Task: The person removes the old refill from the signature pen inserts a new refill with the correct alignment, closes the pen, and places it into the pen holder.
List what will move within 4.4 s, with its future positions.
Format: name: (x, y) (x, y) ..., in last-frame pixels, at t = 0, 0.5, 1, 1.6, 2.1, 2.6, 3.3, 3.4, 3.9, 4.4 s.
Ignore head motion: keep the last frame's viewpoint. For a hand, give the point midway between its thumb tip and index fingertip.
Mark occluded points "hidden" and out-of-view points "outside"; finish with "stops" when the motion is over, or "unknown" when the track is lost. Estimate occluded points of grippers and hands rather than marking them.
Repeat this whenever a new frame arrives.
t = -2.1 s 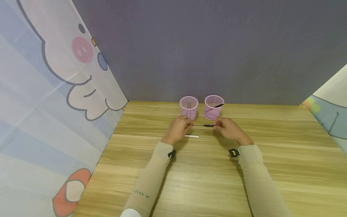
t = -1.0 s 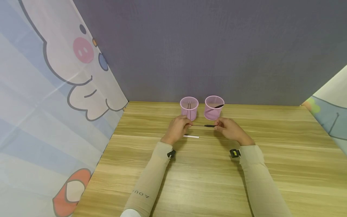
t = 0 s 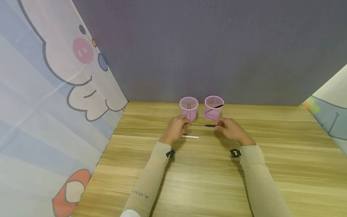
thin pen refill: (198, 125) (197, 125) (196, 125) (195, 125) (193, 128) (191, 130) (187, 130) stops
left hand: (190, 126) (189, 125) (188, 125) (187, 126) (185, 128) (183, 130) (179, 131) stops

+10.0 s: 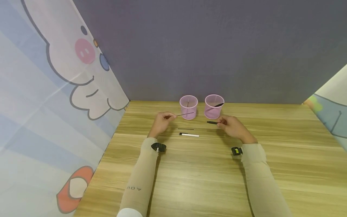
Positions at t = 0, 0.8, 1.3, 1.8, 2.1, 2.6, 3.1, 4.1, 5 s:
black pen grip section: (213, 122) (211, 122) (210, 122) (210, 122) (209, 122) (208, 122) (207, 122) (206, 123) (204, 123)
thin pen refill: (185, 114) (186, 117) (187, 118) (188, 119) (189, 120) (189, 120) (190, 121) (192, 122) (193, 123)
left hand: (175, 117) (177, 120) (177, 121) (178, 121) (178, 121) (179, 122) (180, 122) (182, 124) (183, 126)
right hand: (219, 125) (218, 124) (218, 124) (217, 124) (216, 124) (215, 124) (214, 125) stops

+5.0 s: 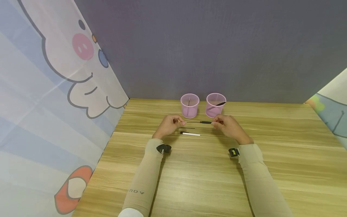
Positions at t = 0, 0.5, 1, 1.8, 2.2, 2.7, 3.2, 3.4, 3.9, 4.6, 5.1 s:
thin pen refill: (195, 122) (195, 122) (197, 123) (198, 123) (199, 124) (199, 124) (199, 124) (200, 124) (200, 124) (204, 122) (204, 121)
left hand: (185, 125) (185, 125) (187, 125) (188, 126) (189, 126) (189, 127) (190, 127) (190, 127) (190, 127) (187, 133) (186, 136)

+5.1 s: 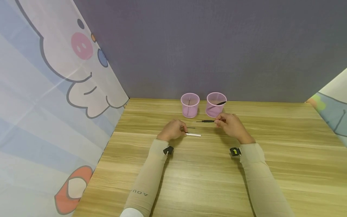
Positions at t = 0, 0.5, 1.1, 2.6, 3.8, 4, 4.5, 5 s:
white pen barrel with black clip: (191, 134) (192, 136) (191, 134) (187, 129) (187, 126) stops
left hand: (186, 136) (186, 138) (185, 136) (182, 133) (181, 129) stops

